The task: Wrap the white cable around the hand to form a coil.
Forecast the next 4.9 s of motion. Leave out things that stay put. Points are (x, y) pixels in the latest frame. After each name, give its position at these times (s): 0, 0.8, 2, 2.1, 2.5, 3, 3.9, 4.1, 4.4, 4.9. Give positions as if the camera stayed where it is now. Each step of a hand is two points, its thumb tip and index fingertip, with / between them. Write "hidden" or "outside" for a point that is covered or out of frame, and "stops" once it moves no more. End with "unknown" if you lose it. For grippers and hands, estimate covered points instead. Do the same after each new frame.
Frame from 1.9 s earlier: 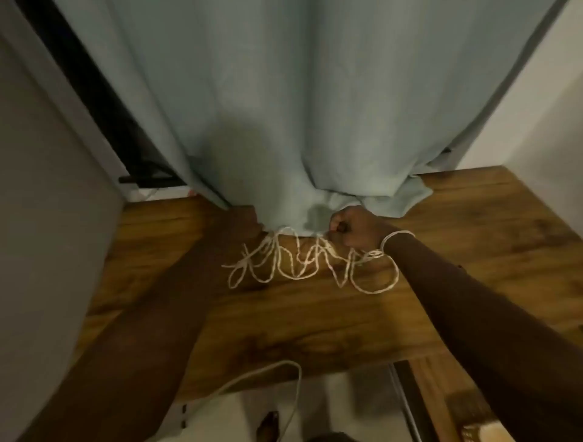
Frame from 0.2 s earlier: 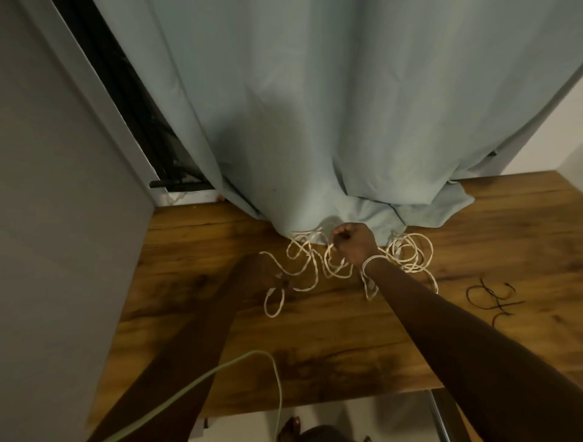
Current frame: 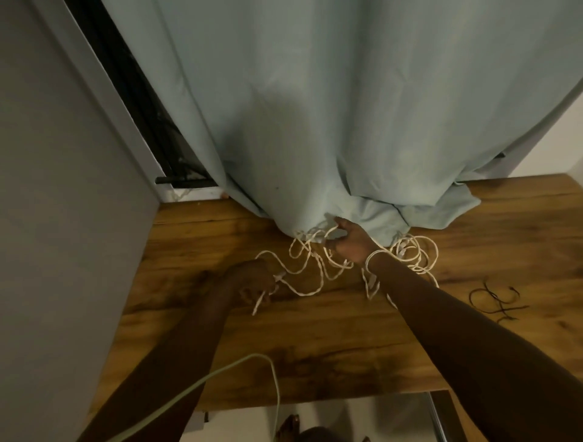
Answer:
white twisted cable: (312, 269) (364, 203) (542, 181) (485, 204) (520, 190) (565, 188) (536, 130) outside outside (558, 87)
left hand: (273, 291)/(272, 289) (316, 189)/(313, 213) outside outside (554, 83)/(534, 102) outside outside/(581, 91) outside outside (581, 51)/(542, 105)
right hand: (321, 246)/(331, 221) (360, 203)/(348, 210) (518, 122)/(482, 150) (485, 127)/(471, 177) (558, 115)/(545, 132) (488, 149)/(469, 155) (529, 166)/(533, 166) outside outside/(538, 102) outside

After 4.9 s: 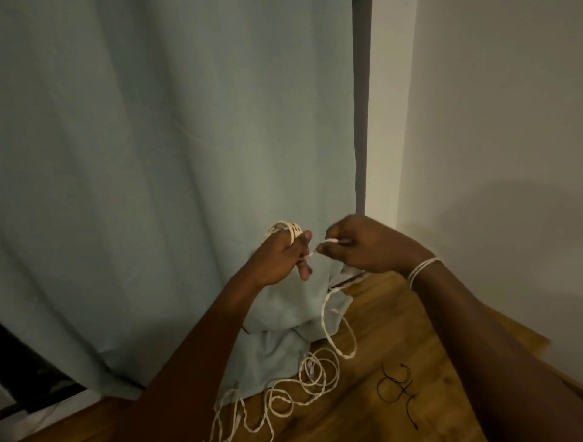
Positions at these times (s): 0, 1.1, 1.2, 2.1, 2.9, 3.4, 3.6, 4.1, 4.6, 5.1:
white twisted cable: (305, 246) (316, 221) (301, 216) (309, 244) (315, 237) (324, 238) (321, 243) (329, 241) (327, 243) (332, 269)
left hand: (307, 227)/(306, 254) (304, 186)/(326, 201) (286, 179)/(309, 190) (303, 221)/(300, 241) (308, 208)/(324, 235) (316, 220)/(330, 228) (314, 232)/(324, 237) (331, 225)/(340, 245) (312, 211)/(327, 243) (327, 243)/(333, 267)
right hand: (316, 247)/(332, 259) (314, 241)/(307, 236) (295, 265)/(300, 235) (375, 226)/(350, 218) (340, 208)/(311, 219) (327, 221)/(324, 208) (318, 229)/(314, 207) (335, 230)/(322, 215) (330, 227)/(324, 219) (337, 250)/(340, 250)

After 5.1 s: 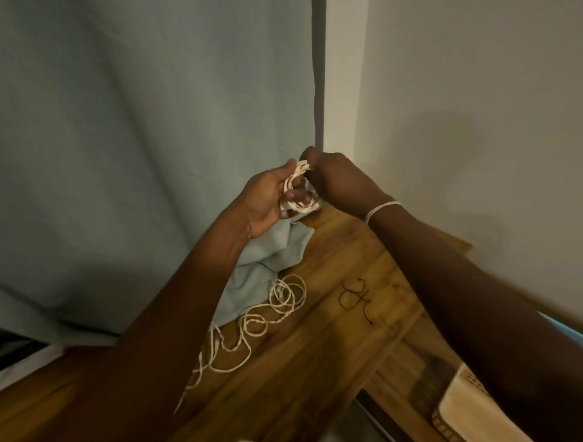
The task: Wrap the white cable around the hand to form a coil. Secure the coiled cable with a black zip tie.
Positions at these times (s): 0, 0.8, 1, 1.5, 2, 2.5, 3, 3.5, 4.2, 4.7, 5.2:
white twisted cable: (300, 189) (311, 214) (313, 209) (315, 191) (310, 169) (299, 162) (297, 157) (279, 180) (293, 177) (294, 174) (289, 174)
black zip tie: (364, 305) (364, 289) (348, 278) (342, 186) (305, 148) (294, 180) (282, 134) (286, 143) (309, 138) (302, 138) (297, 138)
left hand: (293, 161)/(301, 184) (299, 195)/(308, 214) (302, 190)/(304, 211) (301, 174)/(307, 184) (294, 156)/(305, 176) (283, 150)/(285, 157) (278, 149)/(281, 153) (258, 147)/(258, 152) (290, 143)/(290, 135) (289, 137)/(286, 135) (286, 138)/(283, 135)
right hand: (303, 169)/(306, 170) (362, 307)/(358, 304) (351, 285)/(352, 286) (336, 190)/(330, 193) (307, 175)/(300, 172) (294, 164)/(290, 162) (290, 164)/(284, 160) (314, 142)/(303, 130) (309, 137)/(305, 128) (299, 137)/(295, 132) (295, 138)/(291, 133)

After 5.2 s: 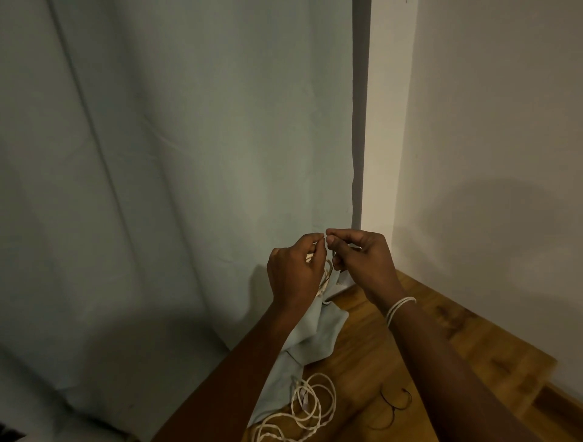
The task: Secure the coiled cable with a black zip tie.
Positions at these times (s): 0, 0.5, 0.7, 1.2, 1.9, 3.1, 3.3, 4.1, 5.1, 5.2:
white twisted cable: (322, 276) (322, 278) (323, 275) (322, 276) (323, 281) (324, 289) (328, 297) (322, 269) (336, 294) (333, 298)
black zip tie: (332, 252) (333, 254) (333, 254) (332, 252) (328, 241) (350, 245) (350, 246) (329, 277) (335, 294) (332, 295)
left hand: (321, 238)/(318, 232) (322, 241)/(318, 241) (326, 245)/(321, 245) (326, 244)/(323, 241) (324, 247)/(324, 247) (333, 276)/(323, 278) (335, 279)/(326, 281) (323, 255)/(318, 246) (342, 278)/(345, 270) (343, 285)/(344, 274)
right hand: (331, 237)/(327, 230) (333, 239)/(329, 231) (333, 239)/(327, 233) (335, 239)/(331, 236) (350, 222)/(343, 225) (393, 184)/(381, 195) (390, 189)/(378, 197) (348, 288)/(340, 300) (339, 282)/(326, 277) (337, 280)/(327, 277)

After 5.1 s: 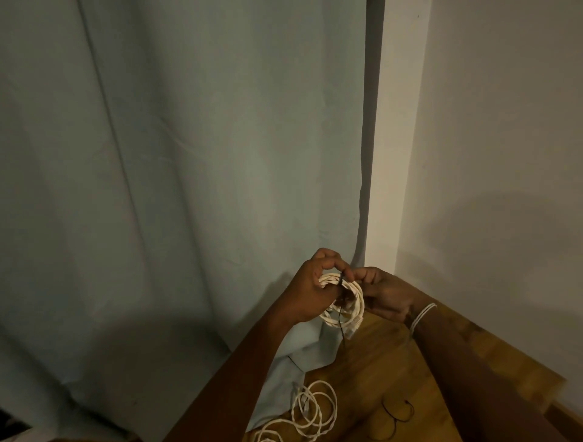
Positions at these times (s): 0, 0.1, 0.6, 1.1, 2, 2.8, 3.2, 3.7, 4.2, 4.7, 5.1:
white twisted cable: (342, 301) (338, 304) (326, 314) (326, 289) (340, 301) (332, 314) (341, 307) (337, 290) stops
black zip tie: (341, 301) (338, 301) (339, 283) (329, 274) (337, 283) (340, 290) (350, 278) (340, 261) stops
left hand: (348, 285)/(352, 277) (349, 292)/(350, 281) (331, 280)/(339, 287) (329, 270)/(332, 266) (346, 283)/(342, 269) (344, 298)/(345, 286) (349, 284)/(349, 278) (340, 268)/(341, 257) (339, 266)/(338, 251) (345, 265)/(343, 250) (346, 266)/(340, 251)
right hand: (345, 289)/(332, 284) (343, 287)/(333, 284) (339, 273)/(337, 275) (327, 286)/(327, 288) (346, 290)/(330, 283) (353, 280)/(345, 278) (362, 259)/(355, 249) (361, 255)/(351, 247) (351, 264)/(345, 259) (351, 267)/(348, 263) (355, 262)/(348, 257)

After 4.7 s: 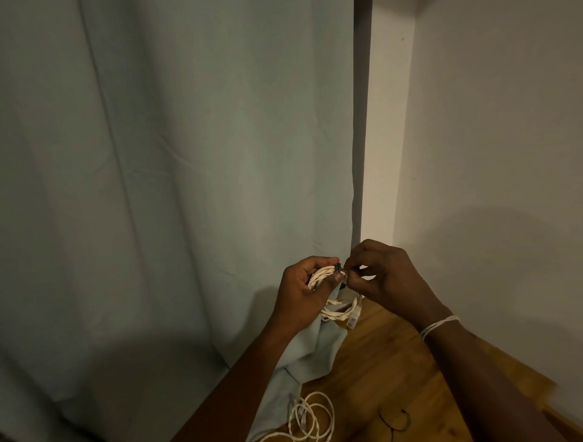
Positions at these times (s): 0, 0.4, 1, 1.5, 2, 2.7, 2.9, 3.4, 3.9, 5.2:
white twisted cable: (334, 294) (334, 295) (347, 298) (343, 291) (338, 291) (340, 291) (341, 293) (328, 297) (338, 300) outside
black zip tie: (338, 268) (337, 267) (355, 273) (346, 265) (344, 265) (344, 265) (347, 267) (330, 269) (338, 275) outside
left hand: (339, 274)/(336, 259) (339, 274)/(334, 260) (357, 282)/(351, 267) (347, 273)/(341, 259) (343, 273)/(337, 259) (344, 272)/(339, 259) (345, 274)/(340, 261) (331, 277)/(324, 262) (316, 280)/(324, 272) (573, 344)/outside
right hand: (345, 275)/(341, 271) (348, 271)/(341, 265) (359, 273)/(358, 262) (360, 267)/(352, 263) (352, 264)/(356, 253) (355, 263)/(347, 263) (352, 266)/(346, 268) (338, 268)/(337, 269) (349, 279)/(344, 269) outside

